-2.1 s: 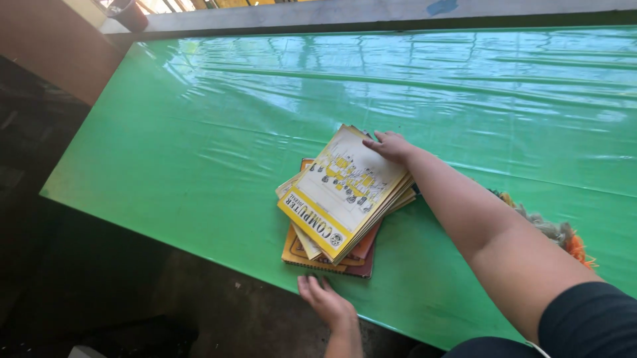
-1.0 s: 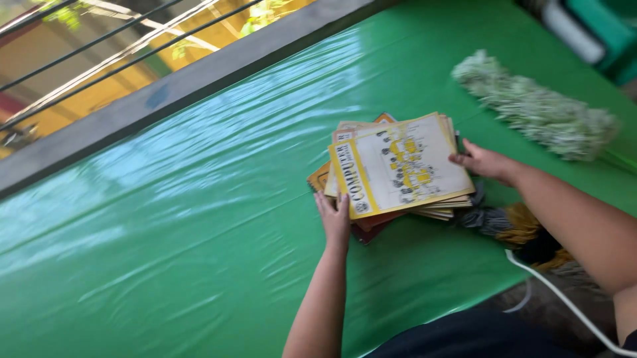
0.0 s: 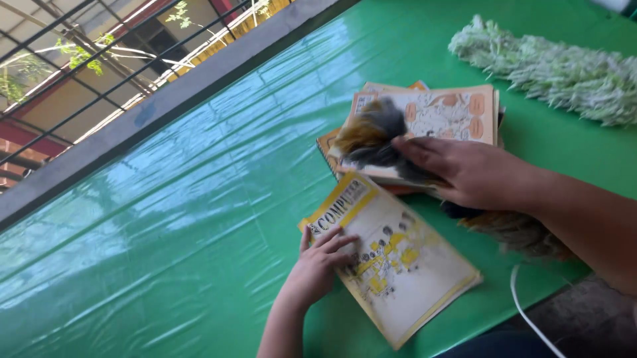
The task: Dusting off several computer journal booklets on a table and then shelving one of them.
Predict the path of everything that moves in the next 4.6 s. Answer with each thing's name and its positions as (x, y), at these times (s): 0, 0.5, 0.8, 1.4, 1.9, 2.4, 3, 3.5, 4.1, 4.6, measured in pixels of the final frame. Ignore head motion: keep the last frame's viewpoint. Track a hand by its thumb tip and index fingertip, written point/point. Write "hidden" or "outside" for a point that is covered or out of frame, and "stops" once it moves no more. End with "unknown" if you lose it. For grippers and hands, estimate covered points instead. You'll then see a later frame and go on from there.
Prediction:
white booklet with yellow border: (390, 259) (347, 263) (355, 269) (345, 292) (361, 302) (374, 305) (356, 305) (288, 258) (349, 322) (348, 329)
multicolored yarn duster: (463, 194) (436, 235) (428, 211) (420, 240) (419, 229) (440, 225) (449, 187) (473, 160) (455, 199) (459, 197)
left hand: (339, 269)/(357, 266) (284, 223)/(283, 210) (307, 214)/(302, 199) (308, 220)/(299, 203) (315, 209)/(313, 199) (325, 222)/(320, 209) (310, 221)/(308, 210) (296, 224)/(301, 221) (281, 248)/(281, 243) (295, 249)/(293, 242)
right hand: (430, 189)/(393, 143) (394, 264)/(356, 263) (358, 281)/(318, 288) (348, 338)/(333, 332) (346, 324)/(335, 322) (366, 316)/(351, 315) (348, 252)/(328, 244) (351, 179)/(328, 152) (346, 258)/(335, 256) (351, 253)/(337, 247)

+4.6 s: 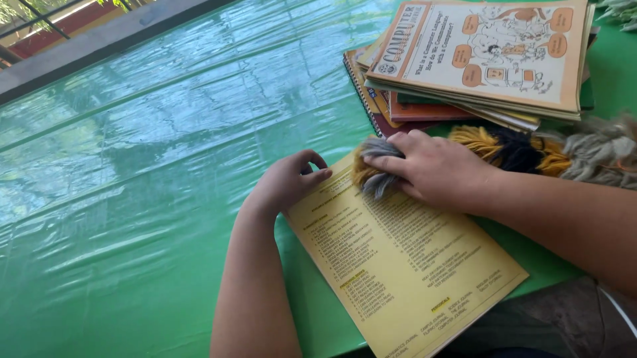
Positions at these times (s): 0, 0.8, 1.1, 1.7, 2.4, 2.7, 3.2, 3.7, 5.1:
white booklet with yellow border: (400, 251) (419, 260) (332, 209) (310, 196) (275, 170) (263, 159) stops
orange computer journal booklet: (479, 53) (479, 53) (479, 53) (479, 53) (479, 53) (479, 53) (482, 47) (444, 73) (388, 249)
multicolored yarn duster: (518, 152) (484, 161) (488, 167) (549, 168) (498, 168) (499, 163) (506, 180) (500, 170) (537, 184)
left hand: (328, 176)/(325, 170) (327, 163)/(323, 137) (220, 128)/(226, 127) (362, 172)/(331, 164) (314, 174)/(310, 164) (337, 180)/(332, 172) (358, 175)/(359, 157) (355, 174)/(356, 165) (346, 178)/(355, 168)
right hand: (393, 188)/(377, 179) (380, 191)/(364, 188) (358, 184)/(344, 172) (428, 230)/(407, 217) (383, 210)/(365, 207) (389, 225)/(372, 202) (411, 129)/(407, 75) (407, 130)/(399, 102) (420, 239)/(391, 225)

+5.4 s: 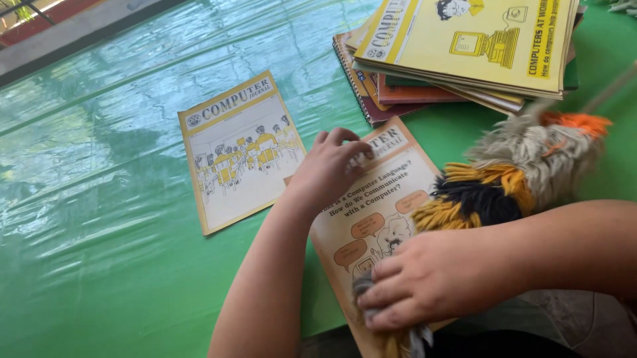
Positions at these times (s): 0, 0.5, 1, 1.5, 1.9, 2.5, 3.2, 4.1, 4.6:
orange computer journal booklet: (383, 234) (402, 238) (388, 242) (403, 263) (337, 213) (334, 238) (404, 229) (406, 246) (407, 250)
multicolored yarn duster: (480, 199) (480, 180) (522, 156) (576, 105) (577, 100) outside (553, 148) (469, 148) (450, 175)
left hand: (358, 172)/(367, 154) (368, 142)/(378, 136) (352, 148)/(372, 124) (361, 153)/(363, 149) (311, 117)/(299, 118) (330, 121)/(337, 120) (331, 144)/(348, 145) (342, 161)/(360, 145) (341, 170)/(354, 157)
right hand: (399, 296)/(367, 308) (397, 291)/(365, 290) (421, 233)/(382, 232) (415, 142)/(388, 116) (423, 129)/(394, 90) (432, 101)/(417, 65) (423, 203)/(383, 204) (370, 221)/(344, 228) (366, 265)/(346, 275)

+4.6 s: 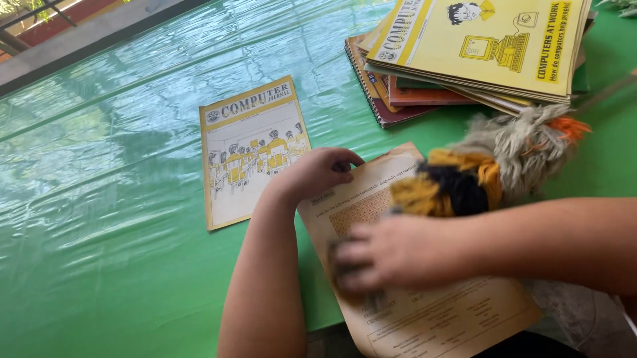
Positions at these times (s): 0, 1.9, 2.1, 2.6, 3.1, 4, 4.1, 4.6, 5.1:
orange computer journal booklet: (410, 261) (317, 63) (285, 93) (282, 119) (282, 150) (268, 147) stops
yellow Computers at Work booklet: (478, 40) (478, 40) (478, 40) (478, 40) (478, 40) (478, 40) (478, 40) (471, 35) (513, 56)
multicolored yarn duster: (456, 189) (470, 170) (470, 170) (470, 170) (470, 170) (470, 170) (470, 170) (484, 175) (495, 177)
left hand: (348, 179)/(361, 166) (240, 114)/(224, 113) (215, 98)/(186, 92) (358, 126)/(347, 124) (356, 146)/(351, 150) (361, 152)/(362, 156) (373, 155)/(376, 158) (446, 193)/(434, 174) (380, 141)/(388, 124)
right hand: (369, 273)/(349, 282) (477, 60)/outside (393, 131)/(364, 109) (331, 133)/(322, 110) (329, 141)/(330, 106) (337, 123)/(331, 102) (369, 131)/(347, 110) (411, 83)/(401, 67) (419, 234)/(399, 211)

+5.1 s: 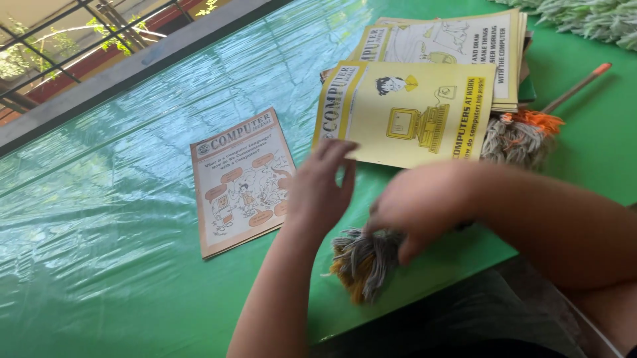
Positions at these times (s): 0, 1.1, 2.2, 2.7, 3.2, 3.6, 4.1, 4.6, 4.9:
yellow Computers at Work booklet: (403, 114) (373, 238) (354, 242) (375, 233) (392, 216) (392, 234) (397, 252) (389, 245) (389, 245)
multicolored yarn duster: (453, 199) (457, 200) (446, 212) (484, 143) (493, 142) (459, 181) (459, 178) (467, 191) (467, 163)
left hand: (357, 166)/(362, 149) (322, 187)/(333, 177) (327, 174)/(335, 160) (312, 161)/(311, 157) (332, 161)/(325, 150) (310, 172)/(318, 160) (336, 200)/(338, 199) (350, 206)/(344, 202) (335, 196)/(336, 191)
right hand: (402, 254)/(382, 231) (373, 267)/(367, 280) (415, 313)/(384, 310) (393, 116)/(388, 92) (377, 131)/(362, 104) (378, 220)/(358, 203) (376, 206)/(376, 193) (388, 215)/(387, 206) (384, 181)/(375, 166)

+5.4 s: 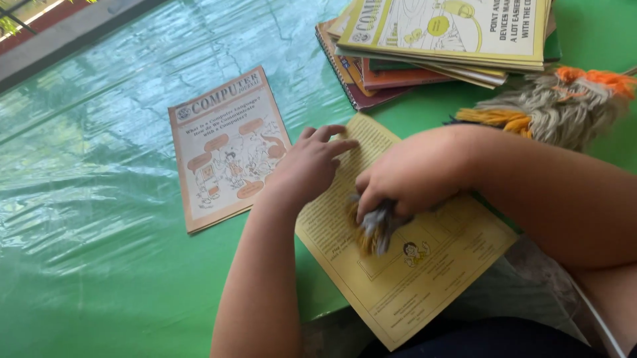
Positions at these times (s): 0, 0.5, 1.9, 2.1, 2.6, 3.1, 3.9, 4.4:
yellow Computers at Work booklet: (396, 229) (400, 229) (378, 230) (376, 233) (344, 172) (408, 224) (379, 225) (357, 232)
multicolored yarn duster: (473, 134) (477, 136) (479, 118) (468, 164) (515, 108) (516, 97) (475, 54) (491, 40)
left hand: (335, 160)/(355, 146) (278, 158)/(296, 139) (343, 152)/(310, 138) (348, 160)/(318, 148) (290, 125)/(275, 92) (497, 245)/(486, 238) (428, 217)/(438, 169) (328, 172)/(289, 170)
right hand: (400, 215)/(364, 224) (395, 211)/(360, 220) (397, 176)/(376, 188) (411, 273)/(385, 270) (414, 118)/(406, 118) (396, 73)/(387, 42) (342, 109)/(303, 83) (340, 104)/(302, 71)

